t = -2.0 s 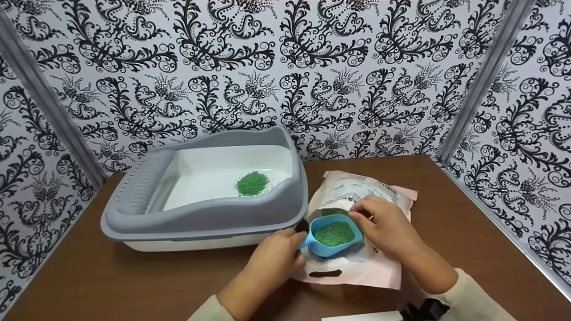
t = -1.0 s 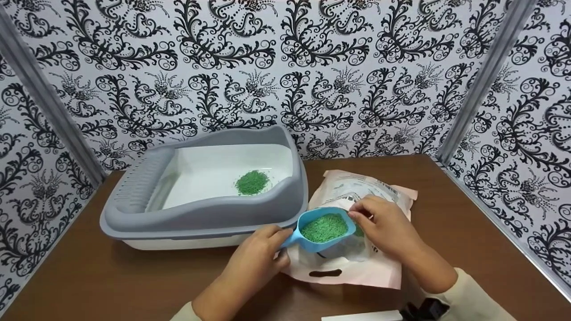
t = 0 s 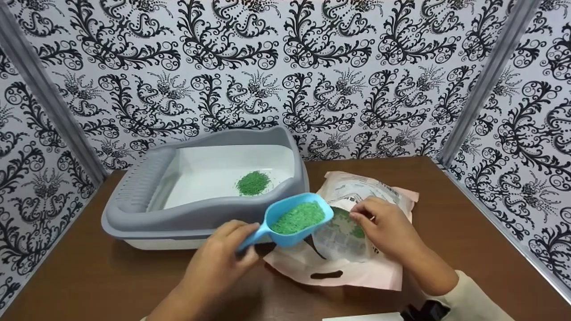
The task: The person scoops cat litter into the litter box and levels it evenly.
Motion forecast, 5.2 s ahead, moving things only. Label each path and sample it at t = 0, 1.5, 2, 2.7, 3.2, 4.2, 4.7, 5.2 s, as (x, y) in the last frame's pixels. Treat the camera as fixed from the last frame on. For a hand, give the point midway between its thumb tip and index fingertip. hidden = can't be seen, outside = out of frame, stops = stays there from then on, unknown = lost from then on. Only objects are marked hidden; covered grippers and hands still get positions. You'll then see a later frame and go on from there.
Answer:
blue plastic scoop: (289, 220) (256, 184) (248, 173) (241, 166) (244, 166) (239, 175) (237, 180) (234, 182)
left hand: (257, 240) (224, 209) (222, 195) (219, 183) (221, 180) unknown

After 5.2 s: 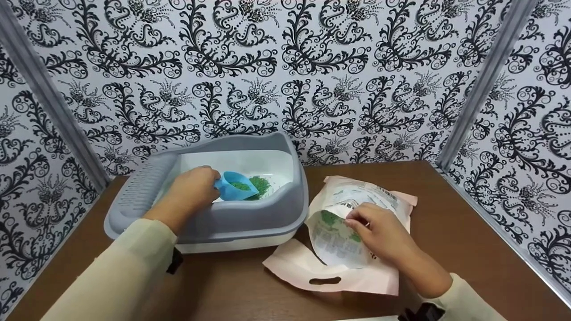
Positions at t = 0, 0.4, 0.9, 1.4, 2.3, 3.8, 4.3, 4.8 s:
blue plastic scoop: (234, 186) (235, 185) (235, 181) (236, 178) (235, 171) (238, 167) (244, 169) (251, 171)
left hand: (216, 193) (219, 190) (219, 187) (220, 184) (220, 180) (216, 180) (222, 186) (227, 185)

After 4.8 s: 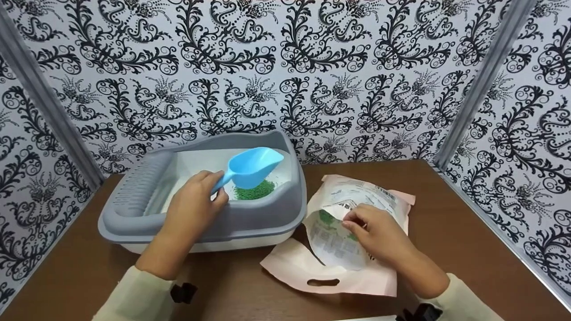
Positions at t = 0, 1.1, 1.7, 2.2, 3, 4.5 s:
blue plastic scoop: (249, 169) (259, 175) (277, 183) (297, 223) (309, 251) (326, 240)
left hand: (224, 184) (231, 194) (245, 203) (265, 232) (282, 258) (310, 247)

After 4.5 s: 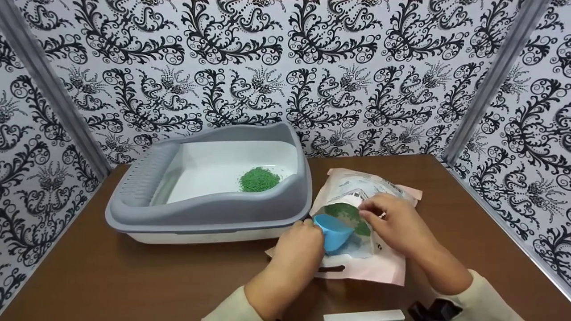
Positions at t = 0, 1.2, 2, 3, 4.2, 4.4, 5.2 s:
blue plastic scoop: (331, 234) (345, 211) (348, 210) (340, 212) (333, 220) (334, 221) (332, 231)
left hand: (315, 240) (338, 222) (341, 218) (330, 223) (318, 242) (317, 242) (305, 251)

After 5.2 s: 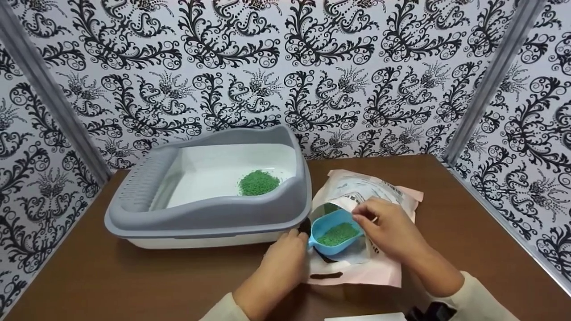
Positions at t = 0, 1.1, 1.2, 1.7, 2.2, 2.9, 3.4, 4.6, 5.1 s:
blue plastic scoop: (332, 234) (299, 226) (295, 221) (268, 193) (249, 172) (219, 166) stops
left hand: (305, 254) (262, 245) (259, 241) (234, 221) (218, 201) (192, 188) (192, 182) (203, 174) (204, 173)

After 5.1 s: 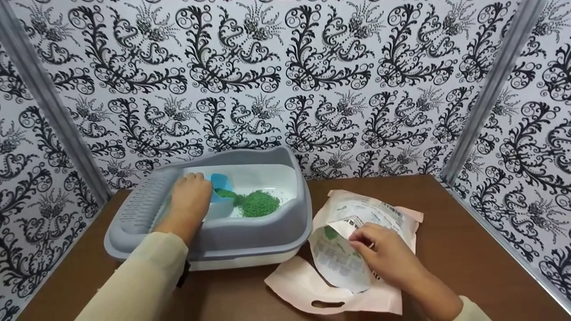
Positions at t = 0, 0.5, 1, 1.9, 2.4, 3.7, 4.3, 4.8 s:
blue plastic scoop: (219, 188) (219, 185) (218, 184) (218, 184) (219, 183) (237, 182) (267, 198) (286, 211)
left hand: (205, 194) (206, 192) (206, 191) (205, 189) (202, 190) (208, 200) (234, 219) (249, 234)

